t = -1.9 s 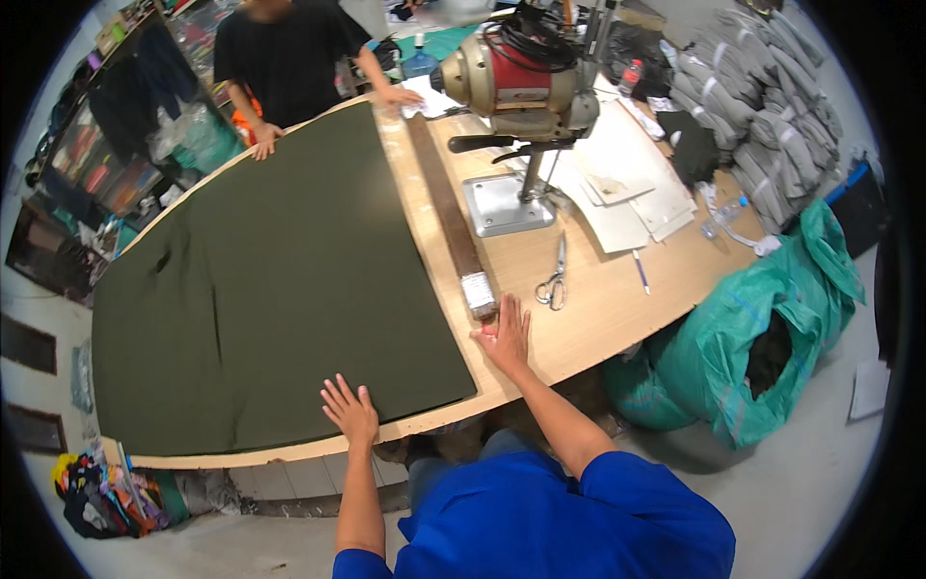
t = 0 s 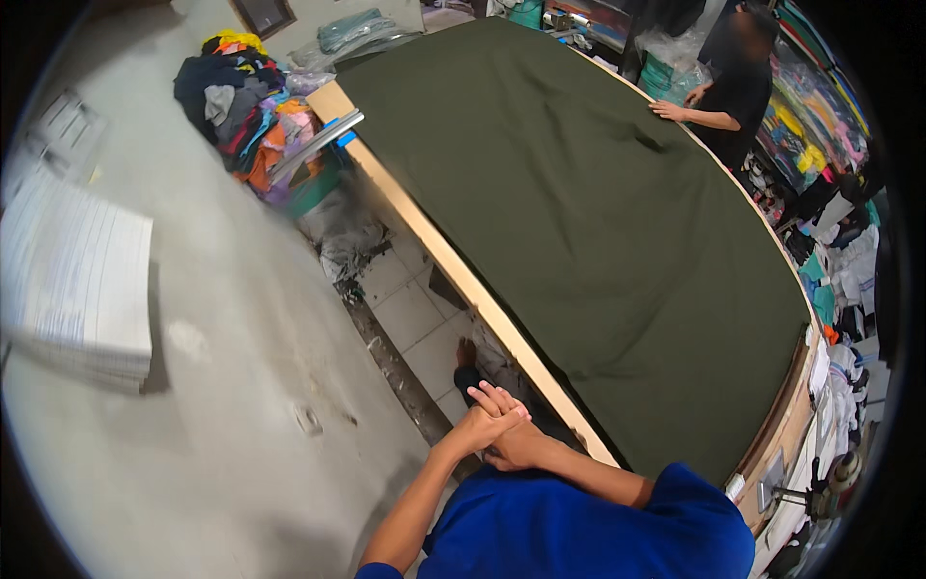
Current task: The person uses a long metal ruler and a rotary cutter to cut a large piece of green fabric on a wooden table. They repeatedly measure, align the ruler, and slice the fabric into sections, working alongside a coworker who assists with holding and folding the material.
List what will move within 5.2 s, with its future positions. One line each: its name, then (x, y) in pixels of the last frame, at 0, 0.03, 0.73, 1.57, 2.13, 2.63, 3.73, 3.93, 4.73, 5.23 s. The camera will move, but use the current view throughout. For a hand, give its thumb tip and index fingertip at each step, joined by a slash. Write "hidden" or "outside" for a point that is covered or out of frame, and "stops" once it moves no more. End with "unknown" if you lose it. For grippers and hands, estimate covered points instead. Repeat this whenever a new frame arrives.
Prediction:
large dark green fabric: (593, 232) (593, 232) (593, 232) (519, 144) (506, 136) (509, 128) (470, 109) (472, 110) (487, 123) (518, 149)
left hand: (521, 410)/(514, 411) (516, 398)/(507, 399) (372, 141)/(372, 141) (369, 104)/(367, 115) (348, 111)/(344, 129) (346, 111)/(344, 129) (348, 113)/(342, 130) (348, 113)/(341, 129) (348, 112)/(344, 124) (346, 120)/(342, 127)
right hand: (487, 454)/(466, 415) (481, 444)/(462, 404) (470, 233)/(459, 236) (445, 232)/(444, 233) (443, 224)/(427, 226) (444, 227)/(430, 235) (453, 238)/(437, 243) (452, 239)/(436, 244) (446, 237)/(435, 247) (459, 241)/(441, 245)

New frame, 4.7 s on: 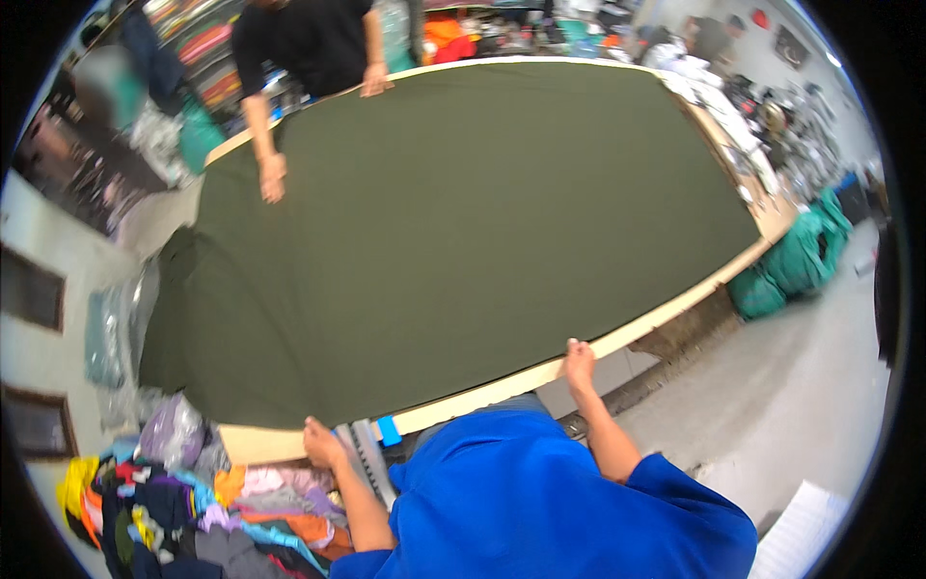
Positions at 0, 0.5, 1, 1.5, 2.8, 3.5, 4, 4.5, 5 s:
large dark green fabric: (449, 239) (498, 225) (516, 211) (573, 193) (441, 216) stops
left hand: (308, 418)/(316, 427) (306, 422)/(308, 430) (392, 372)/(372, 363) (482, 336)/(459, 326) (487, 348)/(463, 335) (441, 363)/(424, 347) (343, 397)/(315, 395) (367, 418)/(351, 411) (333, 403)/(347, 424)
right hand: (573, 338)/(572, 352) (588, 326)/(582, 346) (627, 303)/(622, 317) (632, 310)/(628, 323) (623, 349)/(619, 354) (581, 364)/(580, 369) (560, 393)/(560, 379) (550, 379)/(555, 376) (546, 386)/(557, 386)

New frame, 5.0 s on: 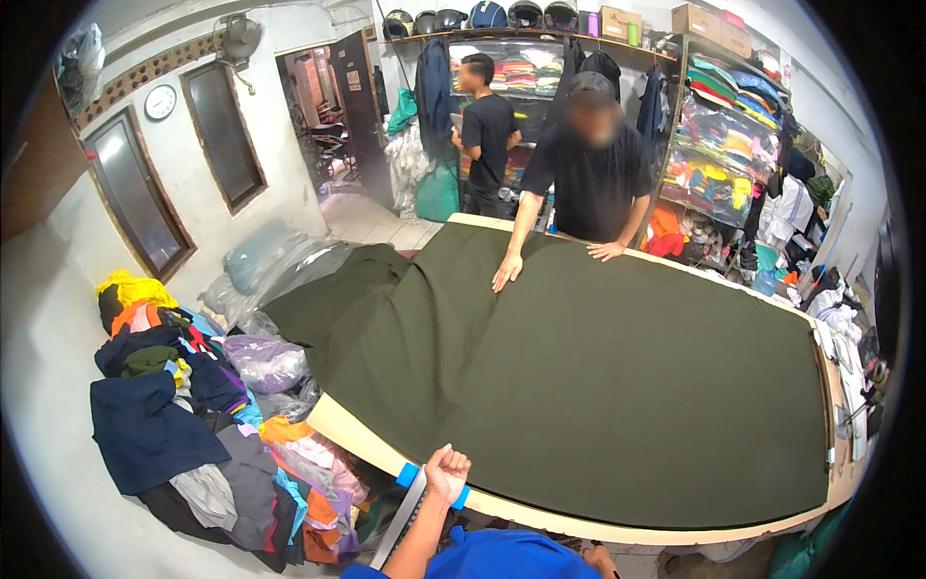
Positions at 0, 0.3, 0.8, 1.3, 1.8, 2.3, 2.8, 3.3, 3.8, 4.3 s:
long metal ruler rail: (402, 521) (402, 521) (402, 521) (402, 521) (402, 521) (402, 521) (402, 521) (402, 521) (422, 500) (467, 383)
rotary cutter with blue handle: (538, 208) (538, 208) (538, 208) (538, 208) (538, 208) (424, 447) (456, 374) (555, 219) stops
left hand: (447, 445)/(440, 466) (442, 441)/(441, 467) (464, 451)/(453, 475) (502, 478)/(486, 505) (496, 423)/(467, 394) (409, 502)/(404, 496) (466, 432)/(451, 417) (618, 475)/(632, 459) (376, 552)/(365, 556) (350, 547)/(350, 564)
right hand: (581, 551)/(587, 558) (581, 551)/(590, 546) (584, 549)/(592, 548) (581, 545)/(586, 552) (586, 549)/(590, 551) (591, 553)/(594, 553) (596, 552)/(595, 555) (660, 515)/(650, 513) (653, 432)/(657, 428) (454, 478)/(450, 455)

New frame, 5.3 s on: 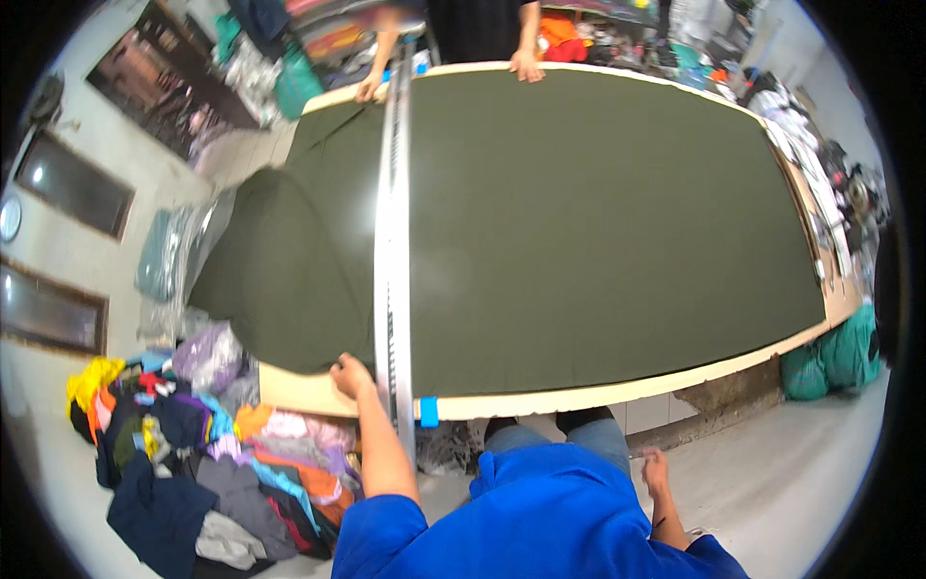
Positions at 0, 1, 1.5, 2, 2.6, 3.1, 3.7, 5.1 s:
large dark green fabric: (318, 246) (779, 165) (824, 244) (811, 247) (865, 261) (799, 245) (768, 225) (769, 238)
left hand: (342, 353)/(338, 365) (836, 195)/(827, 173) (854, 357)/(850, 351) (839, 319)/(833, 323) (841, 313)/(839, 334) (835, 297)/(822, 291) (831, 282)/(818, 301) (754, 313)/(750, 323)
right hand: (648, 457)/(643, 452) (739, 460)/(737, 456) (742, 458)/(739, 454) (823, 338)/(819, 332) (834, 302)/(825, 316) (861, 282)/(854, 274) (868, 279)/(860, 270) (821, 303)/(818, 304)

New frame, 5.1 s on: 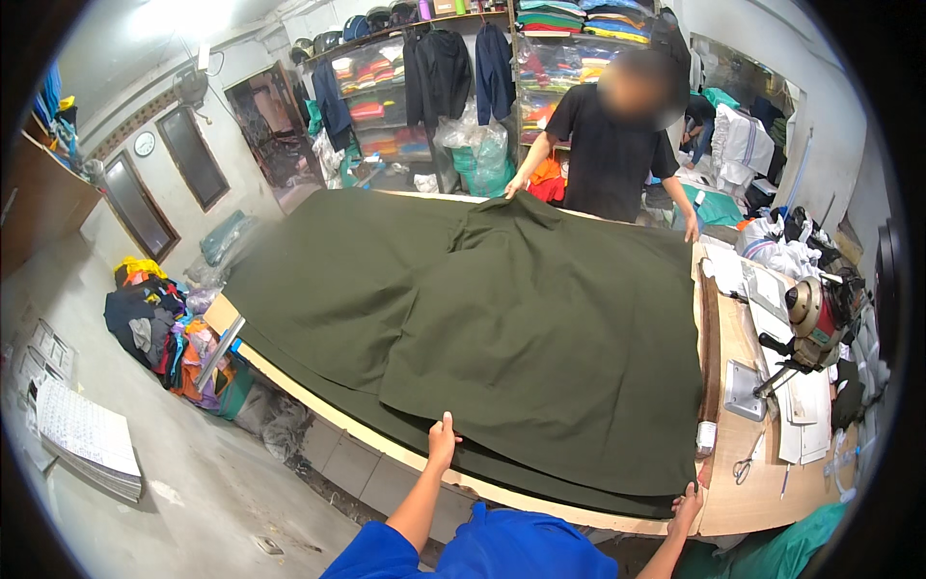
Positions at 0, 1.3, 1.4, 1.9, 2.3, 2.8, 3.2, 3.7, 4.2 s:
large dark green fabric: (485, 333) (565, 351) (560, 352) (548, 353) (530, 353) (531, 350) (529, 354) (543, 360) (471, 336)
left hand: (447, 411)/(456, 428) (417, 416)/(429, 420) (412, 417)/(423, 420) (421, 434)/(426, 447) (421, 438)/(427, 451) (417, 439)/(424, 451) (425, 443)/(428, 457) (479, 434)/(469, 429) (626, 450)/(624, 429)
right hand: (693, 482)/(689, 482) (686, 502)/(679, 512) (690, 501)/(683, 511) (671, 509)/(666, 519) (673, 509)/(666, 520) (685, 507)/(679, 520) (674, 512)/(670, 522) (671, 516)/(667, 524) (676, 523)/(671, 530)

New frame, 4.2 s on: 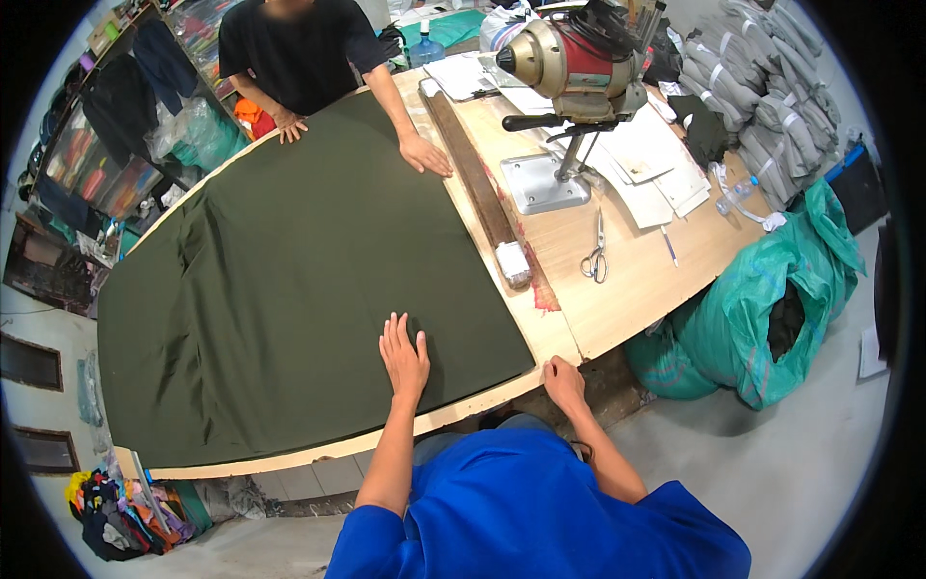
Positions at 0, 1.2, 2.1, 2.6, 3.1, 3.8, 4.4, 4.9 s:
large dark green fabric: (304, 282) (304, 282) (304, 282) (304, 282) (304, 282) (304, 282) (159, 365) (157, 371)
long brown wooden bar: (472, 181) (454, 173) (423, 191) (408, 184) stops
left hand: (420, 335)/(403, 316) (495, 278)/(487, 256) (372, 515)/(380, 512) (349, 553)/(351, 548) (216, 542)/(220, 534) (153, 449)/(155, 450) (125, 447)/(135, 451) (137, 453)/(145, 459)
right hand: (549, 362)/(552, 369) (509, 277)/(509, 246) (482, 296)/(481, 275) (267, 465)/(259, 464) (236, 437)/(233, 431) (261, 435)/(266, 427) (260, 455)/(261, 447) (211, 451)/(220, 445)

